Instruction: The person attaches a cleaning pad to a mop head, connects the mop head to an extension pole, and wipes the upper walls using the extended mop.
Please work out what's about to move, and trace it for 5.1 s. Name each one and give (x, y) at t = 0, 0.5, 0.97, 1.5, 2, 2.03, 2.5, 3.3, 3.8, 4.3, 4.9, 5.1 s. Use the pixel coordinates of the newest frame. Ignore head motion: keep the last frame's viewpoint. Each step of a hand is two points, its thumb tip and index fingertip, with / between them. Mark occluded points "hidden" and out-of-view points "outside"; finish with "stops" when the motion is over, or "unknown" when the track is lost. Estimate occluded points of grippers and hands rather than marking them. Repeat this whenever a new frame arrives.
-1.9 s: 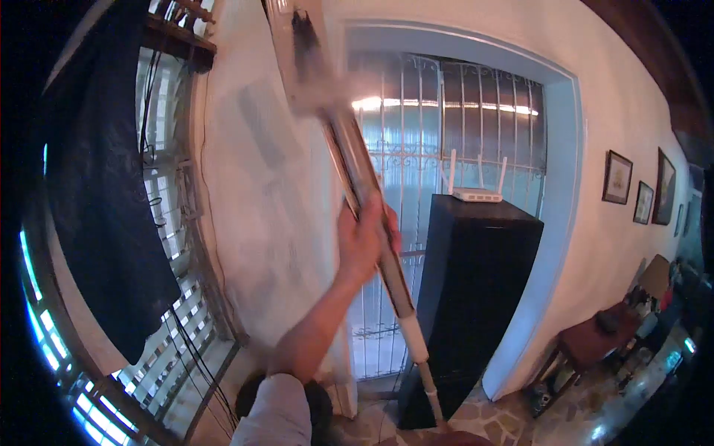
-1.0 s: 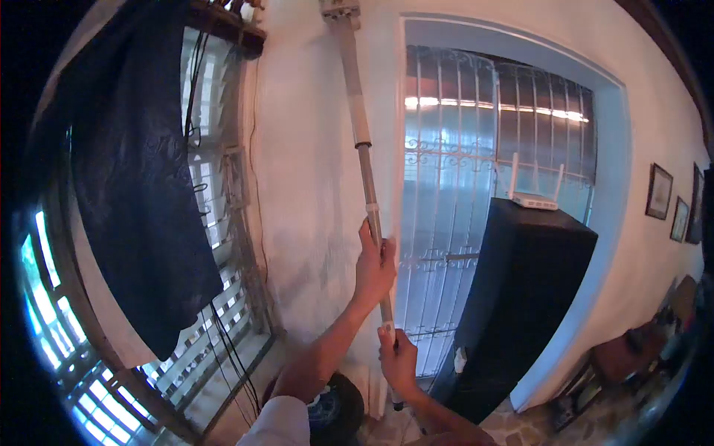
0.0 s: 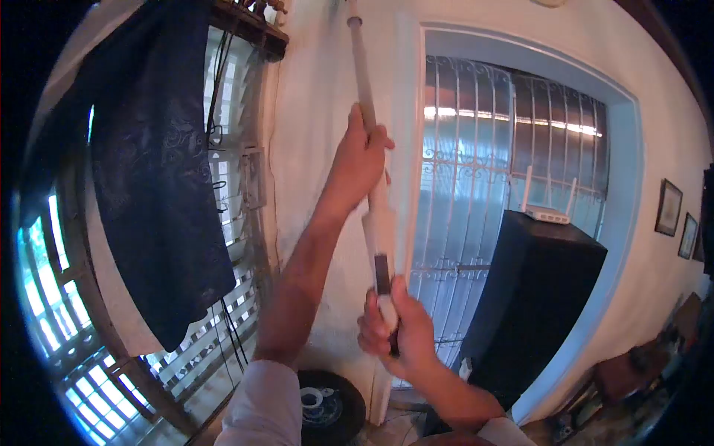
long-handled flat mop: (369, 128) (373, 181) (417, 131) (399, 214) (468, 125) (472, 134) (503, 160) (577, 138) (601, 136) (600, 168) (643, 173) (656, 185)
left hand: (385, 127)/(369, 113) (396, 231)/(357, 187) (427, 121)/(395, 92) (424, 310)/(393, 267) (470, 99)/(433, 63) (472, 107)/(435, 69) (513, 211)/(486, 162) (569, 125)/(532, 80) (597, 153)/(561, 102) (602, 222)/(579, 165) (652, 224)/(623, 176) (671, 231)/(643, 190)
right hand: (406, 274)/(373, 301) (424, 363)/(402, 389) (480, 254)/(459, 281) (427, 392)/(408, 406) (508, 230)/(483, 249) (506, 239)/(481, 259) (519, 342)/(493, 358) (608, 272)/(590, 292) (621, 295)/(605, 313) (600, 360)/(581, 378) (650, 355)/(632, 371) (660, 362)/(647, 374)

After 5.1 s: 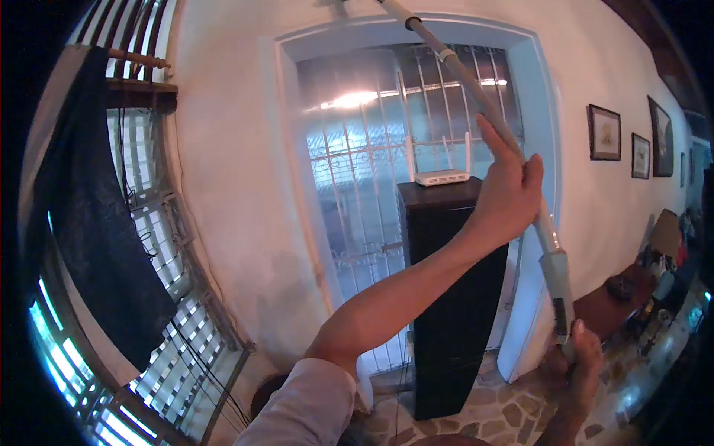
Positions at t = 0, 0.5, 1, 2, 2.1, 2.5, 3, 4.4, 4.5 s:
long-handled flat mop: (491, 111) (567, 129) (627, 123) (651, 133) (655, 132) (658, 109) (641, 68) (667, 126) (672, 141)
left hand: (537, 159)/(476, 124) (612, 180)/(560, 150) (667, 163)/(626, 135) (678, 183)/(658, 168) (675, 175)/(655, 156) (660, 120)/(637, 101) (640, 64)/(621, 49) (678, 133)/(660, 113) (683, 149)/(665, 131)
right hand: (582, 325)/(565, 340) (643, 320)/(634, 320) (697, 296)/(692, 295) (698, 280)/(692, 289) (696, 269)/(690, 276) (691, 206)/(685, 214) (669, 118)/(668, 130) (698, 202)/(693, 205) (700, 218)/(695, 221)

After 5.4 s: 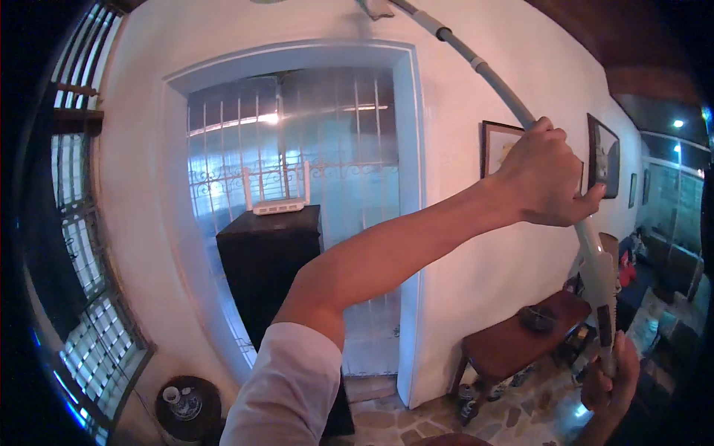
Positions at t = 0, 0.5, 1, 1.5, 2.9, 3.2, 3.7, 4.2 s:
long-handled flat mop: (522, 114) (503, 119) (475, 99) (437, 166) (462, 138) (476, 175) (539, 214) (547, 176)
left hand: (593, 194)/(553, 186) (563, 175)/(525, 178) (480, 80)/(467, 90) (470, 222)/(457, 226) (481, 122)/(471, 130) (501, 225)/(486, 227) (548, 204)/(537, 203) (563, 218)/(554, 221)
right hand: (631, 336)/(605, 353) (604, 320)/(574, 329) (531, 185)/(512, 198) (493, 327)/(473, 330) (488, 217)/(474, 224) (499, 319)/(486, 318) (556, 288)/(545, 287) (570, 291)/(561, 295)

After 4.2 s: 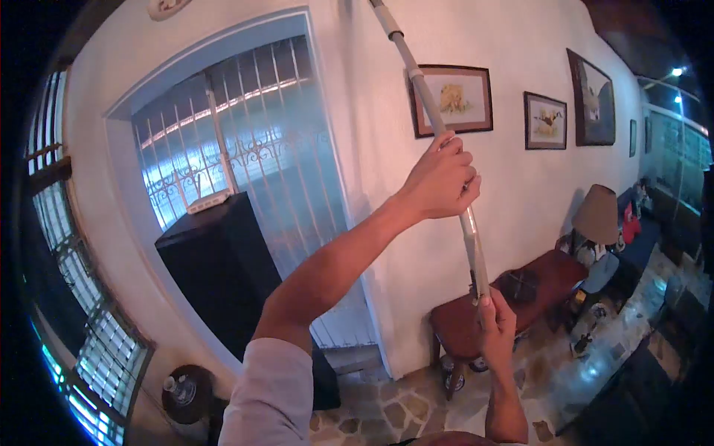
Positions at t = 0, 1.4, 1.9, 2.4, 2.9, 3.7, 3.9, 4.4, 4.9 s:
long-handled flat mop: (437, 123) (430, 69) (435, 191) (434, 274) (445, 166) (449, 89) (447, 65) (456, 45) (447, 72)
left hand: (475, 186)/(461, 190) (458, 72)/(452, 70) (472, 308)/(460, 299) (459, 427)/(460, 420) (487, 296)/(481, 290) (498, 154)/(481, 156) (489, 79)/(473, 93) (500, 57)/(485, 69) (508, 139)/(496, 146)
right hand: (485, 301)/(474, 302) (468, 154)/(459, 172) (462, 366)/(460, 370) (459, 435)/(464, 438) (474, 354)/(477, 356) (494, 264)/(495, 252) (496, 193)/(493, 188) (529, 182)/(527, 181) (522, 266)/(517, 256)

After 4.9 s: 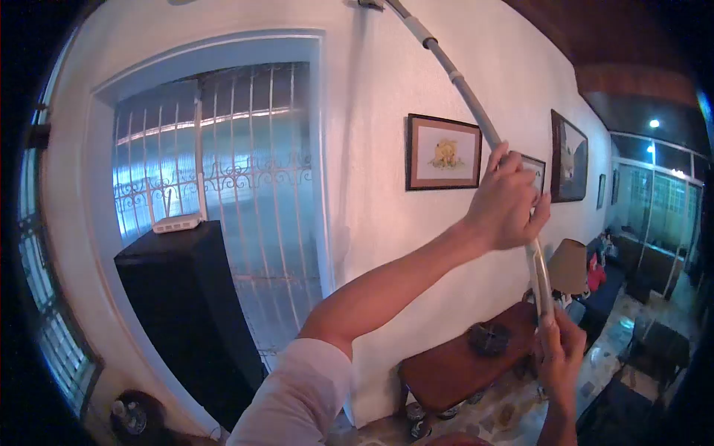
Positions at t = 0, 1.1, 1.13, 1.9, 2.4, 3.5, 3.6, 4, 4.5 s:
long-handled flat mop: (491, 134) (499, 216) (505, 214) (571, 235) (565, 240) (568, 134) (570, 117) (573, 156) (543, 231)
left hand: (542, 209)/(525, 213) (561, 335)/(546, 331) (567, 330)/(552, 326) (599, 282)/(588, 284) (590, 291)/(580, 293) (581, 160)/(570, 162) (575, 121)/(563, 126) (581, 167)/(571, 166) (585, 301)/(576, 298)
right hand: (543, 325)/(534, 316) (545, 400)/(537, 396) (553, 394)/(545, 391) (605, 356)/(596, 362) (593, 364)/(584, 367) (598, 235)/(591, 247) (599, 194)/(591, 207) (599, 243)/(592, 250) (574, 368)/(571, 368)

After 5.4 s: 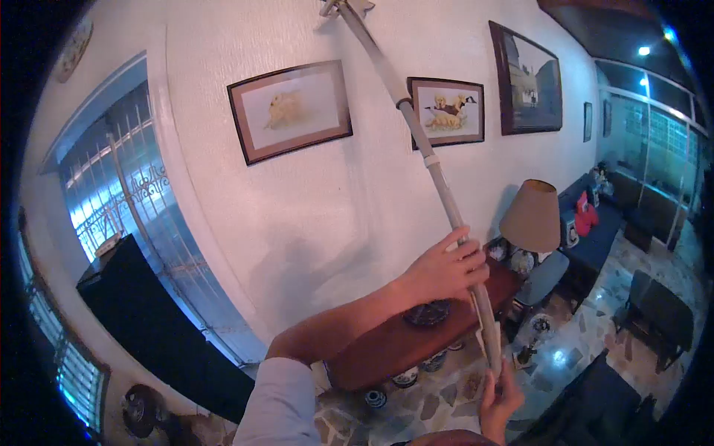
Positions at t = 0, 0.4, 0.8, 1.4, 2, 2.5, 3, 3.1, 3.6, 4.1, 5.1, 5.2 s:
long-handled flat mop: (435, 169) (494, 72) (472, 37) (459, 196) (540, 154) (515, 153) (518, 163) (513, 173) (496, 197) (525, 108) (540, 62) (541, 57)
left hand: (469, 295)/(482, 269) (512, 144)/(518, 111) (472, 75)/(481, 46) (512, 304)/(519, 285) (511, 133)/(519, 116) (462, 105)/(486, 95) (496, 141)/(513, 125) (501, 166)/(513, 150) (535, 256)/(536, 247) (540, 168)/(543, 154) (532, 87)/(541, 70) (533, 80)/(540, 62)
right hand: (494, 372)/(506, 358) (563, 226)/(572, 210) (534, 145)/(526, 128) (532, 358)/(531, 342) (576, 240)/(575, 217) (560, 237)/(557, 214) (548, 252)/(541, 237) (546, 271)/(541, 257) (536, 354)/(535, 348) (567, 229)/(563, 217) (572, 136)/(565, 127) (573, 128)/(563, 120)

